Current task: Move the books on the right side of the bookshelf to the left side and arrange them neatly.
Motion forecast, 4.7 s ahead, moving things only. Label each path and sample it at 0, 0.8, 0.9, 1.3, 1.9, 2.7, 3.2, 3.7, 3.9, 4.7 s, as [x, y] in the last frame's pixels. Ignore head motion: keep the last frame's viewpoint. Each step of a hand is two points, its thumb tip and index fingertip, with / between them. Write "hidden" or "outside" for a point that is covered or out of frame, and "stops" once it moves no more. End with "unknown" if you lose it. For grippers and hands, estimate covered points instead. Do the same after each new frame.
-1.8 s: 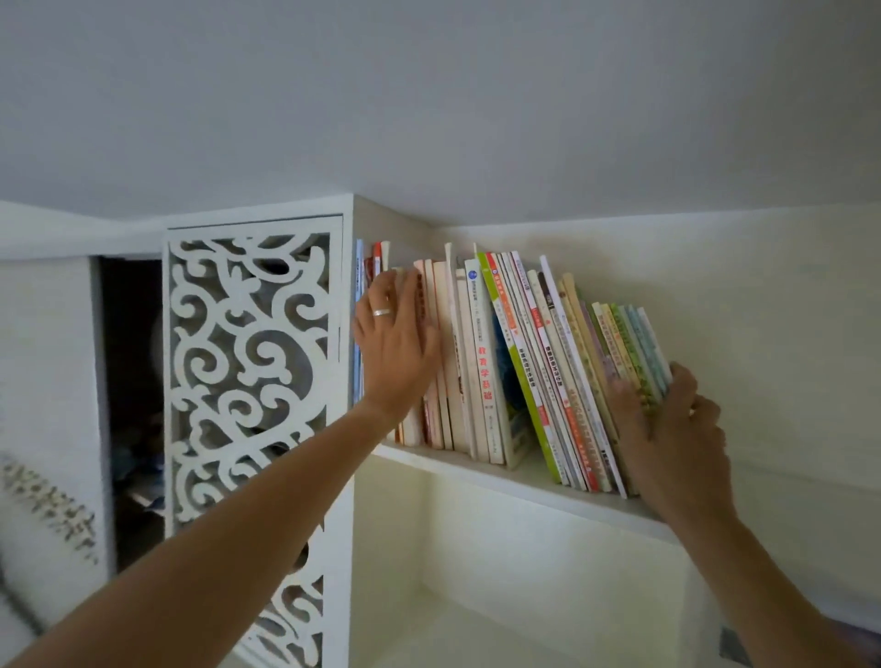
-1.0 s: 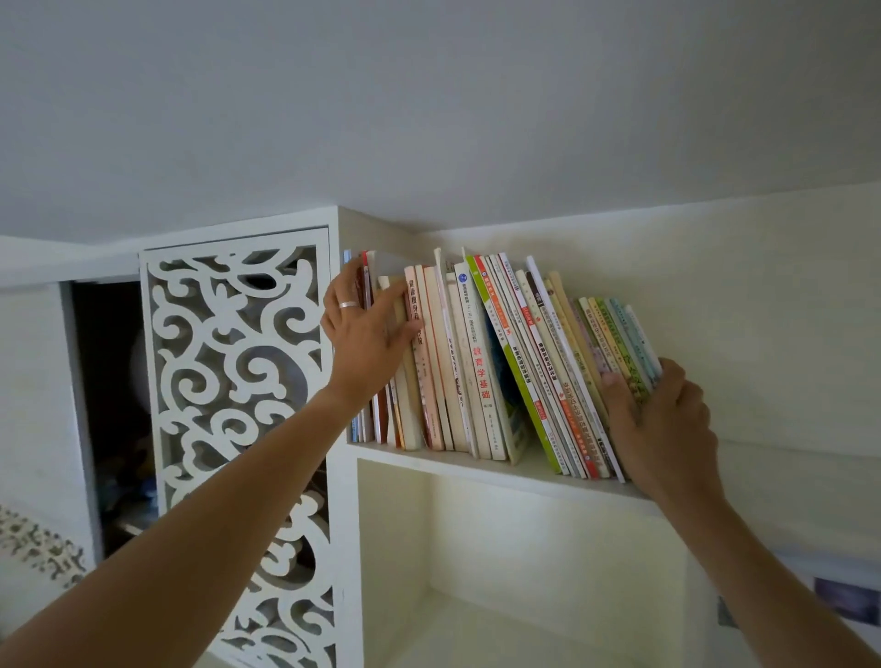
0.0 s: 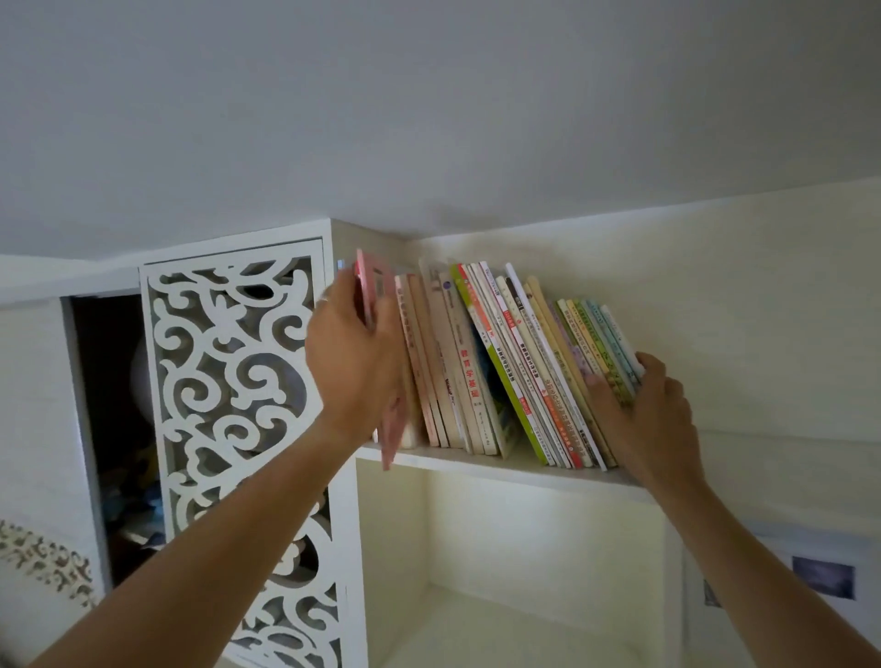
thin pink book: [387, 361] [597, 343] [602, 368] [599, 389] [573, 381] stops
book with lime-green spine: [498, 365] [498, 365] [498, 365] [498, 365] [498, 365] [480, 357] [490, 357] [493, 356] [506, 356] [501, 358]
bunch of red and white workbooks: [524, 366] [524, 366] [524, 366] [524, 366] [524, 366] [504, 357] [513, 352] [516, 352] [527, 350] [518, 359]
bunch of small green and blue books: [613, 365] [680, 357] [682, 353] [644, 373] [624, 371] [577, 359] [604, 377] stops
left hand: [379, 296]/[381, 307] [560, 279]/[557, 269] [584, 303]/[555, 270] [607, 366]/[592, 314] [501, 368]/[464, 320] [474, 358]/[453, 311] [475, 359]/[452, 316] [485, 370]/[452, 318] [476, 368]/[445, 322] [465, 299]/[449, 268]
right hand: [588, 375]/[637, 359] [663, 363]/[722, 326] [664, 364]/[724, 327] [613, 379]/[656, 341] [559, 412]/[634, 320] [497, 386]/[584, 317] [493, 396]/[557, 317] [491, 397]/[556, 318] [504, 393]/[575, 317] [495, 392]/[568, 318]

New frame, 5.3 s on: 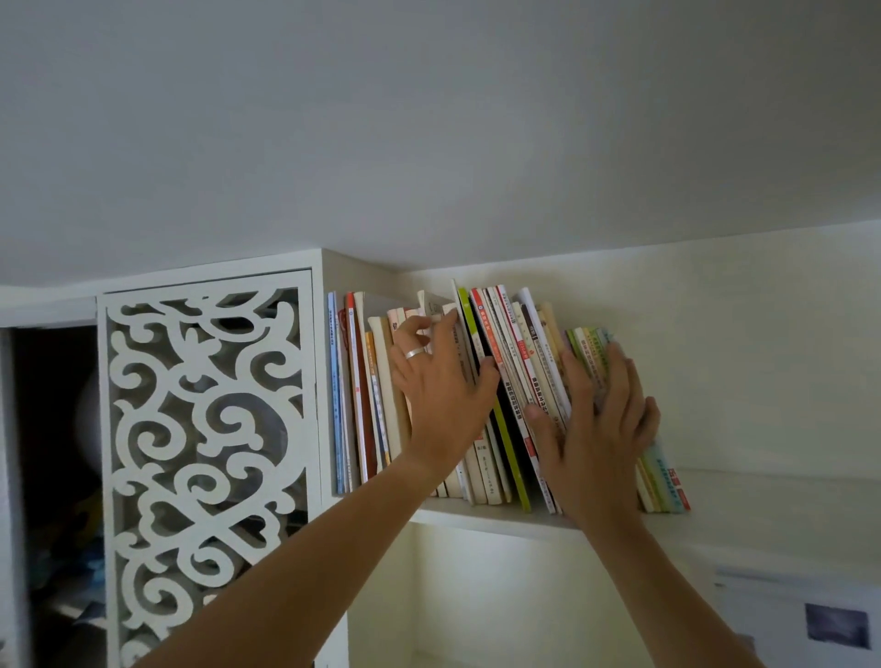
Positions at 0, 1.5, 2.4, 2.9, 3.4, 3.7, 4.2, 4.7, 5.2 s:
book with lime-green spine: [494, 397] [294, 433] [244, 428] [249, 427] [296, 415] [304, 408] [349, 398] [353, 390] [349, 384]
left hand: [494, 352]/[466, 319] [267, 404]/[273, 323] [230, 404]/[237, 331] [248, 397]/[245, 311] [296, 385]/[281, 302] [306, 382]/[300, 308] [378, 364]/[339, 335] [367, 357]/[341, 322] [373, 366]/[339, 326]
right hand: [538, 399]/[579, 352] [457, 412]/[496, 368] [353, 415]/[382, 366] [359, 425]/[375, 393] [386, 414]/[396, 392] [379, 414]/[396, 391] [385, 421]/[396, 369] [390, 422]/[400, 368] [394, 414]/[404, 365]

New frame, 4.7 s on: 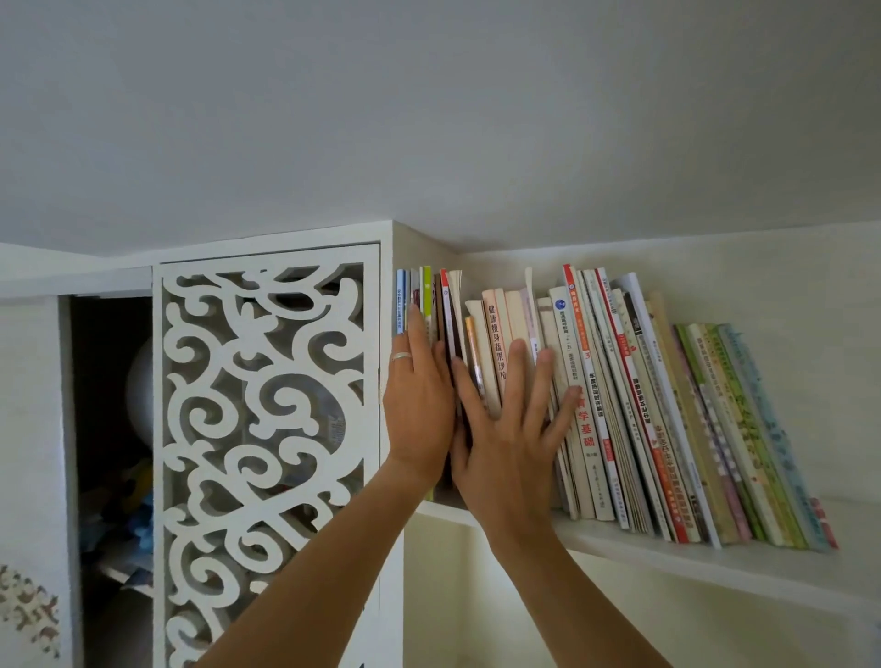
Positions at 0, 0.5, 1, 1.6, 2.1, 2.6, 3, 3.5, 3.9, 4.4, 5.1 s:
bunch of comic books with brown spines: [446, 351] [446, 351] [446, 351] [446, 351] [452, 389] [445, 399] [436, 408] [407, 441] [465, 470] [879, 396] [812, 443]
left hand: [438, 342]/[410, 303] [441, 353]/[408, 307] [443, 389]/[418, 349] [468, 377]/[441, 339] [474, 360]/[445, 333] [468, 375]/[443, 370] [454, 378]/[435, 362] [405, 388]/[398, 384] [450, 407]/[443, 408] outside/[826, 353] [785, 409]/[720, 354]
right hand: [458, 416]/[475, 357] [468, 408]/[481, 353] [474, 416]/[480, 383] [472, 415]/[484, 365] [473, 417]/[499, 358] [464, 416]/[498, 359] [465, 418]/[488, 360] [446, 438]/[480, 364] [529, 405]/[527, 366] outside/[871, 347] [828, 453]/[781, 412]

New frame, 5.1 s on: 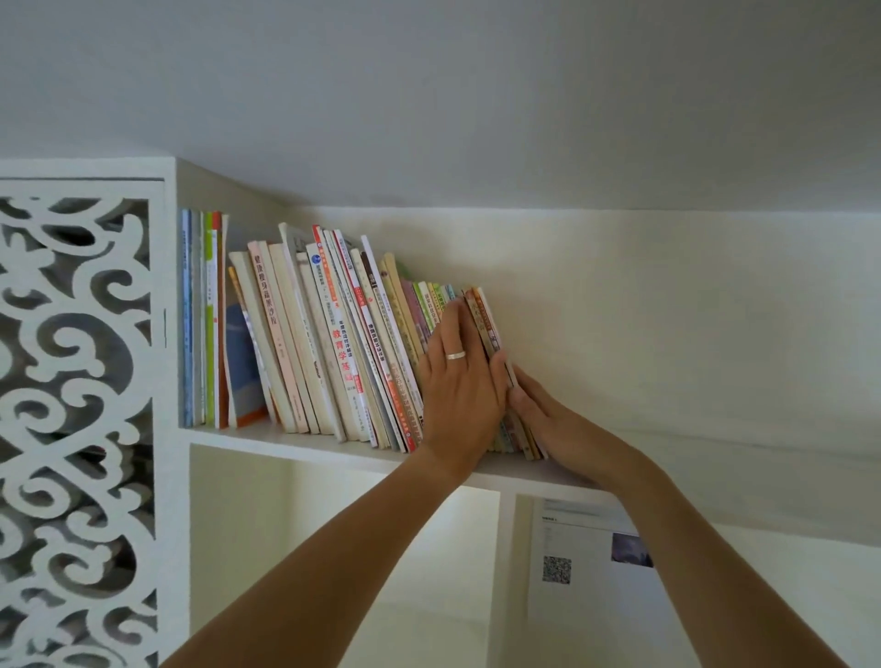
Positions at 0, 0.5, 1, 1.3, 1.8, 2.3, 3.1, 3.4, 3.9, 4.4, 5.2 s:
orange and white storybook: [253, 344] [253, 344] [253, 344] [253, 344] [253, 344] [253, 344] [240, 336] [237, 333] [209, 334] [166, 331] [483, 279]
left hand: [493, 348]/[457, 304] [496, 353]/[467, 305] [509, 381]/[483, 327] [457, 460]/[475, 420] [236, 333]/[246, 332] [248, 352]/[228, 327] [227, 348]/[226, 345] [252, 354]/[243, 361] [236, 351]/[226, 364] [183, 339]/[177, 350] [480, 333]/[451, 307]
right hand: [510, 379]/[505, 352] [496, 396]/[504, 360] [494, 400]/[497, 367] [525, 383]/[529, 347] [357, 368]/[363, 315] [360, 371]/[368, 314] [355, 374]/[368, 317] [231, 409]/[241, 372] [230, 394]/[251, 382] [185, 397]/[194, 381] [499, 341]/[527, 311]

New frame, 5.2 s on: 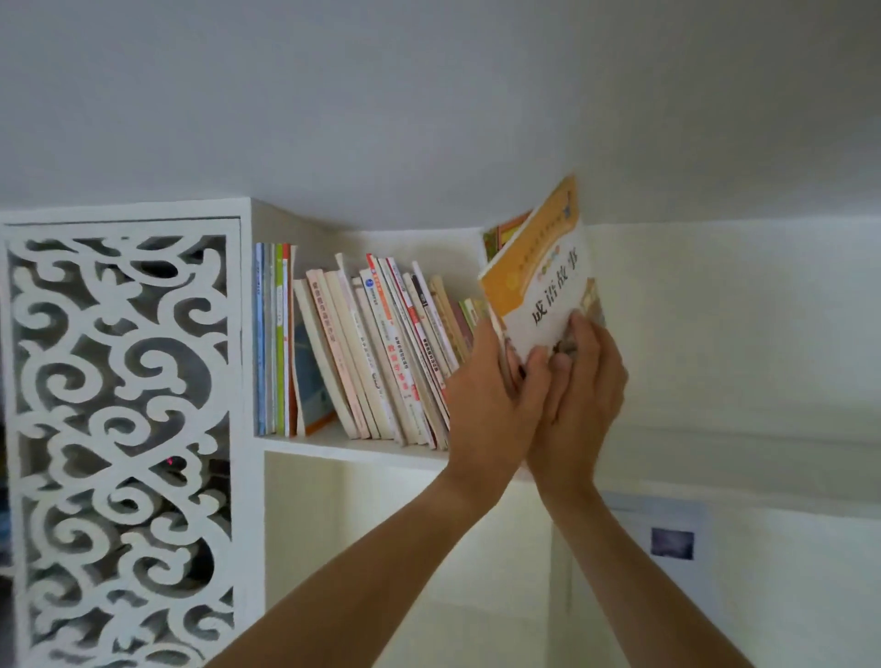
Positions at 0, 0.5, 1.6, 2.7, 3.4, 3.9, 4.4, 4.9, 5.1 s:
orange and white storybook: [545, 296] [566, 360] [540, 386] stops
bunch of red and white workbooks: [414, 353] [414, 353] [414, 353] [414, 353] [404, 353] [396, 356] [392, 360] [299, 373] [229, 358]
left hand: [546, 343]/[520, 321] [555, 351]/[531, 341] [386, 353]/[348, 309] [376, 359]/[338, 309] [419, 341]/[393, 340] [422, 344]/[395, 337] [410, 351]/[369, 297] [302, 358]/[264, 295] [238, 348]/[195, 277]
right hand: [558, 349]/[577, 321] [570, 367]/[551, 371] [408, 377]/[490, 314] [427, 361]/[476, 315] [435, 359]/[477, 314] [438, 360]/[479, 316] [434, 362]/[481, 316] [431, 364]/[469, 324] [387, 355]/[429, 315]

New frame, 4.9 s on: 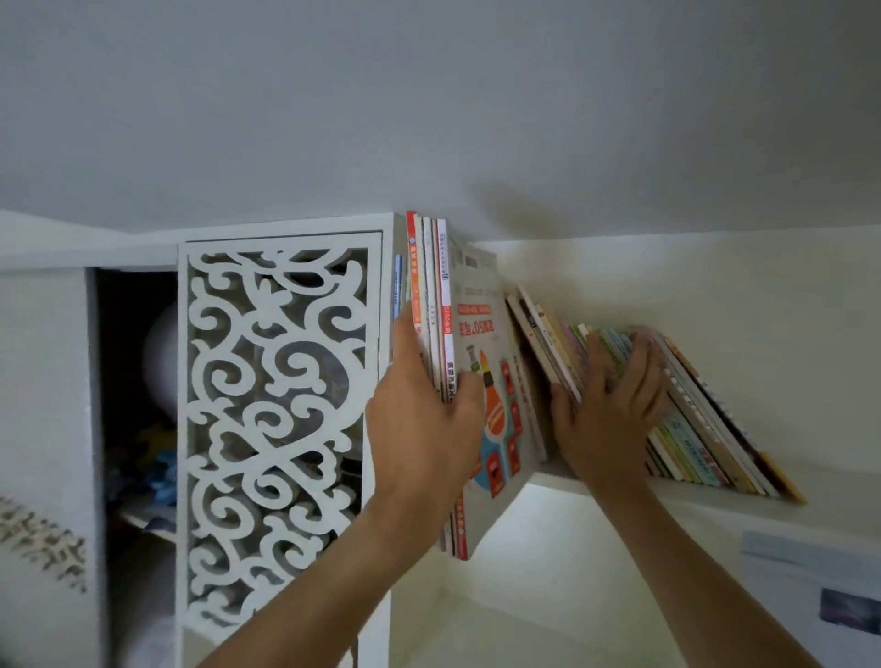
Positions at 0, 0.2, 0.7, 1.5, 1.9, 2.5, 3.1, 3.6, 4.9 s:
bunch of red and white workbooks: [471, 386] [408, 368] [382, 377] [373, 379] [368, 372] [387, 370] [440, 367] [446, 362] [438, 342]
left hand: [465, 369]/[432, 306] [406, 357]/[374, 289] [379, 361]/[351, 296] [372, 360]/[344, 296] [363, 351]/[333, 291] [380, 348]/[350, 287] [460, 353]/[418, 286] [449, 344]/[418, 295] [460, 341]/[447, 302]
right hand: [565, 379]/[607, 339] [520, 367]/[565, 328] [433, 379]/[503, 319] [416, 389]/[475, 324] [439, 389]/[477, 327] [443, 364]/[452, 325] [457, 356]/[482, 320] [490, 352]/[499, 335] [568, 378]/[633, 333]

